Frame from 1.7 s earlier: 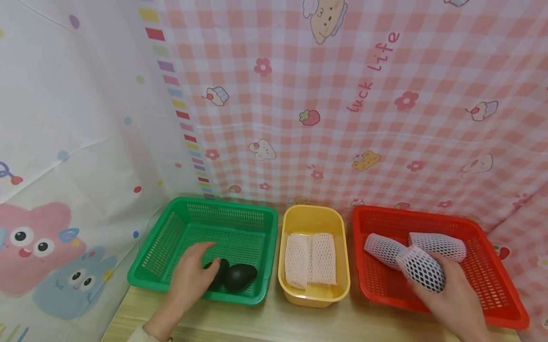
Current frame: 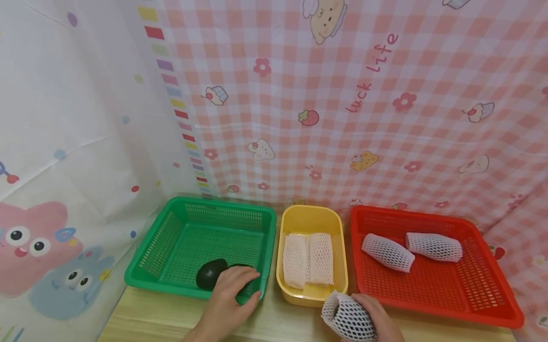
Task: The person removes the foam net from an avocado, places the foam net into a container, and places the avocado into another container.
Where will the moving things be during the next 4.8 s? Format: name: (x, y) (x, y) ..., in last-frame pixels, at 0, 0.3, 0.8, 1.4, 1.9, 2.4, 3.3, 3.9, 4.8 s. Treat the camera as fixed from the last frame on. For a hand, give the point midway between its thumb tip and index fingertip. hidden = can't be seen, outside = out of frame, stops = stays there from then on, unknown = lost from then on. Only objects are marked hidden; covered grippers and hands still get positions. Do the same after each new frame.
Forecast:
dark green avocado: (353, 320) (343, 327) (326, 332) (317, 332) (319, 335) (317, 336) (306, 336) (300, 334) (286, 327)
white foam net: (349, 317) (338, 324) (323, 329) (315, 329) (319, 333) (322, 332) (321, 332) (326, 332) (338, 330)
left hand: (261, 280) (269, 289) (284, 312) (294, 320) (298, 321) (308, 329) (308, 327) (303, 326) (287, 319)
right hand: (342, 309) (333, 316) (317, 322) (308, 324) (318, 326) (323, 328) (324, 327) (328, 327) (340, 324)

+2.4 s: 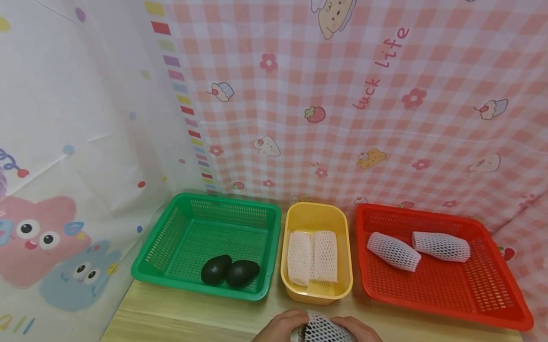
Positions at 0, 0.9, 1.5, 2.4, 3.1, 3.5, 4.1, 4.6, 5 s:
dark green avocado: (320, 333) (310, 333) (303, 332) (290, 324) (276, 307) (259, 292) (226, 266) (210, 251) (202, 247)
white foam net: (326, 330) (325, 329) (330, 330) (342, 328) (351, 328) (354, 318) (355, 291) (353, 273) (346, 263)
left hand: (311, 326) (312, 325) (307, 323) (291, 316) (275, 303) (261, 287) (230, 260) (215, 246) (206, 243)
right hand: (327, 326) (328, 325) (331, 324) (344, 322) (357, 325) (358, 313) (360, 289) (357, 270) (350, 262)

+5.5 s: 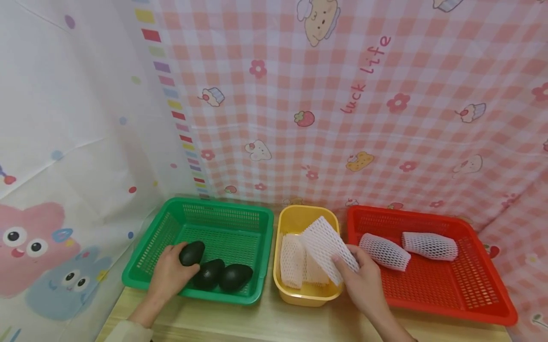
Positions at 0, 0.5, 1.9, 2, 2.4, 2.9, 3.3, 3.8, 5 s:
dark green avocado: (192, 254) (190, 258) (192, 263) (192, 263) (192, 265) (191, 266) (190, 266) (187, 270) (187, 270)
white foam net: (329, 249) (320, 246) (311, 262) stops
white foam net: (384, 253) (384, 253) (384, 253) (384, 253) (384, 253) (374, 246) (375, 247) (378, 246) (382, 256)
left hand: (194, 250) (194, 254) (194, 259) (194, 259) (194, 261) (192, 262) (192, 262) (191, 258) (207, 246)
right hand: (331, 248) (326, 244) (358, 230) (363, 229) (366, 236) (370, 244) (376, 248) (379, 247) (379, 254)

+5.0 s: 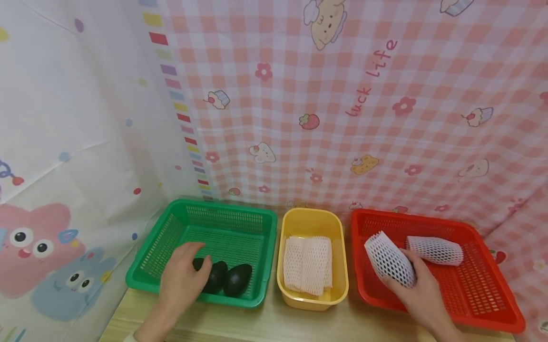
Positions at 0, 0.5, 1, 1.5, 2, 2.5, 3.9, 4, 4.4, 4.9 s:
dark green avocado: (393, 263) (377, 278) (356, 300) (343, 320) (325, 329) (314, 333) (311, 335) (311, 335) (308, 336) (303, 336)
white foam net: (390, 260) (375, 275) (354, 297) (340, 317) (322, 327) (312, 331) stops
left hand: (210, 248) (234, 255) (255, 269) (266, 282) (280, 307) (285, 321) (298, 328) (298, 328) (303, 327) (303, 329)
right hand: (383, 258) (369, 272) (349, 294) (337, 314) (321, 324) (312, 327) (322, 331) (323, 330) (324, 331) (323, 335)

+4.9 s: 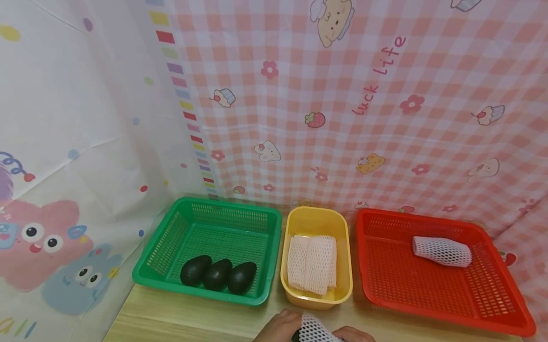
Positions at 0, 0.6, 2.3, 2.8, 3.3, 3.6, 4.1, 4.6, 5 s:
dark green avocado: (307, 335) (303, 336) (287, 332) (278, 325) (262, 296) (256, 280) (246, 261) (244, 247) (241, 240)
white foam net: (319, 331) (319, 333) hidden hidden hidden (346, 306) (340, 275) (329, 254) (321, 249)
left hand: (307, 328) (304, 329) (290, 322) (282, 318) (268, 292) (261, 276) (252, 255) (249, 242) (246, 234)

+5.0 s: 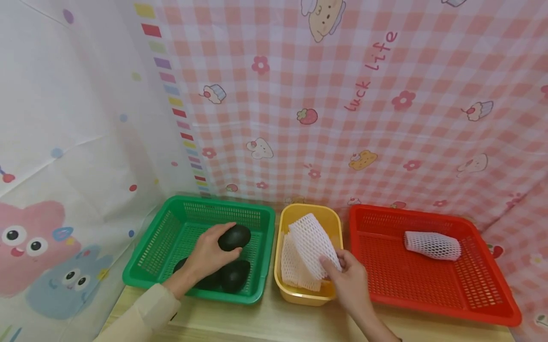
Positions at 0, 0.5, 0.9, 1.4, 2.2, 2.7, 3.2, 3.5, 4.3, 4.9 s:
dark green avocado: (234, 238) (231, 237) (231, 238) (231, 235) (231, 235) (233, 240) (234, 242) (235, 244) (236, 249) (236, 250)
white foam net: (314, 246) (293, 254) stops
left hand: (240, 233) (237, 231) (237, 233) (236, 230) (234, 231) (236, 235) (236, 237) (238, 239) (239, 243) (236, 243)
right hand: (320, 251) (309, 253) (319, 255) (357, 242) (401, 227) (415, 236) (420, 244) (424, 247) unknown

